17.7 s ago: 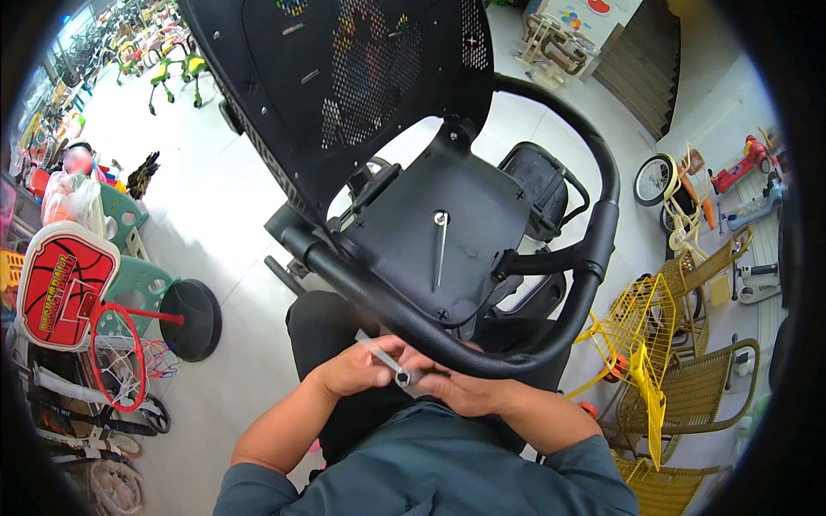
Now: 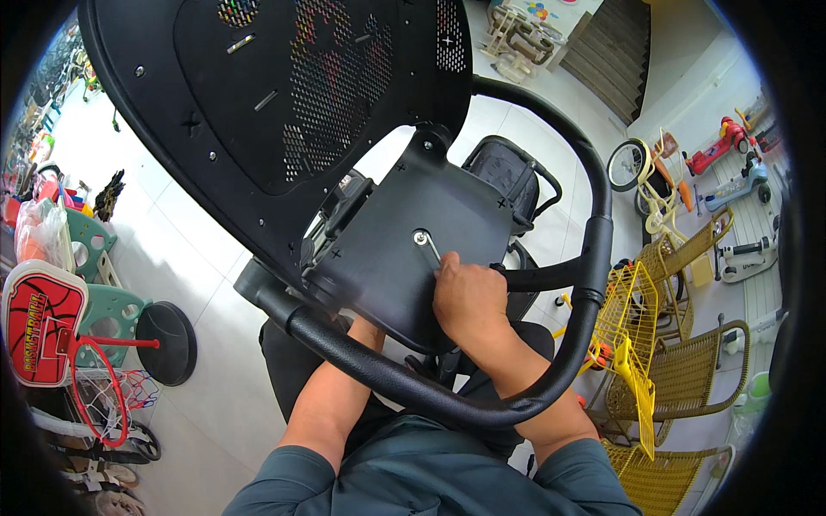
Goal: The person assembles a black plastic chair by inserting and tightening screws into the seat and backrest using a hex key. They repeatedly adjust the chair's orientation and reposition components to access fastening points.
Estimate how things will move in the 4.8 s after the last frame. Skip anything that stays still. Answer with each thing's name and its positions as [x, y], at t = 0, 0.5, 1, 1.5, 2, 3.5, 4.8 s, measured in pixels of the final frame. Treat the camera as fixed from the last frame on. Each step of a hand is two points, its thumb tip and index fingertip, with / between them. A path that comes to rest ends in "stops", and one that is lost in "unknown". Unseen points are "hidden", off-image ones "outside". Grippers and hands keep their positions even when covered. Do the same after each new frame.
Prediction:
black plastic chair with backrest and guard bar: hidden hidden hidden [415, 208] [407, 201] [396, 198] [364, 218]
L-shaped hex key: [435, 254] [432, 250] [431, 244] [423, 245] [449, 294] [469, 279] hidden
right hand: [437, 274]/[452, 278] [431, 259]/[439, 257] [430, 253]/[438, 253] [424, 251]/[436, 253] [453, 299]/[459, 294] [459, 280]/[464, 294] [470, 207]/[469, 218]

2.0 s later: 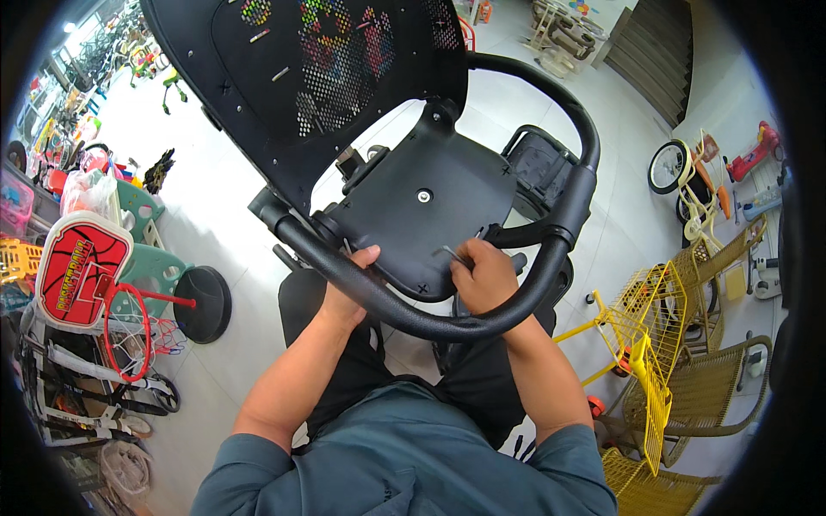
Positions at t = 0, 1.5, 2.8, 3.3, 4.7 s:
black plastic chair with backrest and guard bar: [418, 168] [413, 168] [387, 189] [388, 189] [409, 166]
L-shaped hex key: [452, 254] [476, 245] hidden hidden [489, 261]
left hand: [375, 249]/[381, 240] [383, 252]/[399, 246] [378, 263]/[385, 254] [390, 253]/[396, 248] [398, 246]/[401, 232]
right hand: [454, 259]/[461, 255] [466, 245]/[471, 259] [485, 180]/[485, 191] [489, 204]/[480, 217] [472, 255]/[473, 270]

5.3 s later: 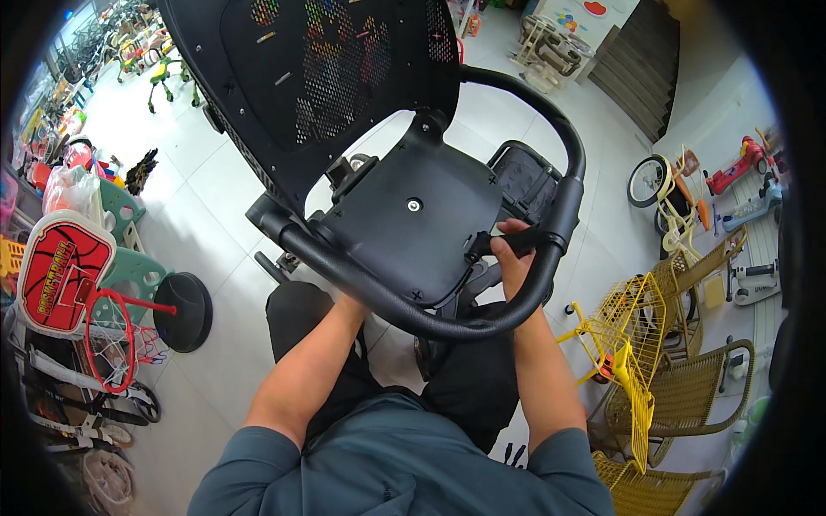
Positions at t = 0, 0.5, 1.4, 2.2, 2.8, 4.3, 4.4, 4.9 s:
black plastic chair with backrest and guard bar: [400, 178] [403, 179] [387, 192] [376, 202] [407, 131] [445, 202] stops
left hand: [385, 258]/[386, 244] [376, 258]/[377, 244] [346, 250]/[348, 237] [324, 223]/[328, 208] [306, 235]/[294, 206] [413, 317]/[395, 268] stops
right hand: [495, 240]/[502, 236] [494, 236]/[496, 235] [495, 200]/[496, 202] [462, 250]/[467, 257] [503, 193]/[495, 191] [479, 194]/[471, 213] [491, 201]/[481, 221] [596, 211]/[585, 230]

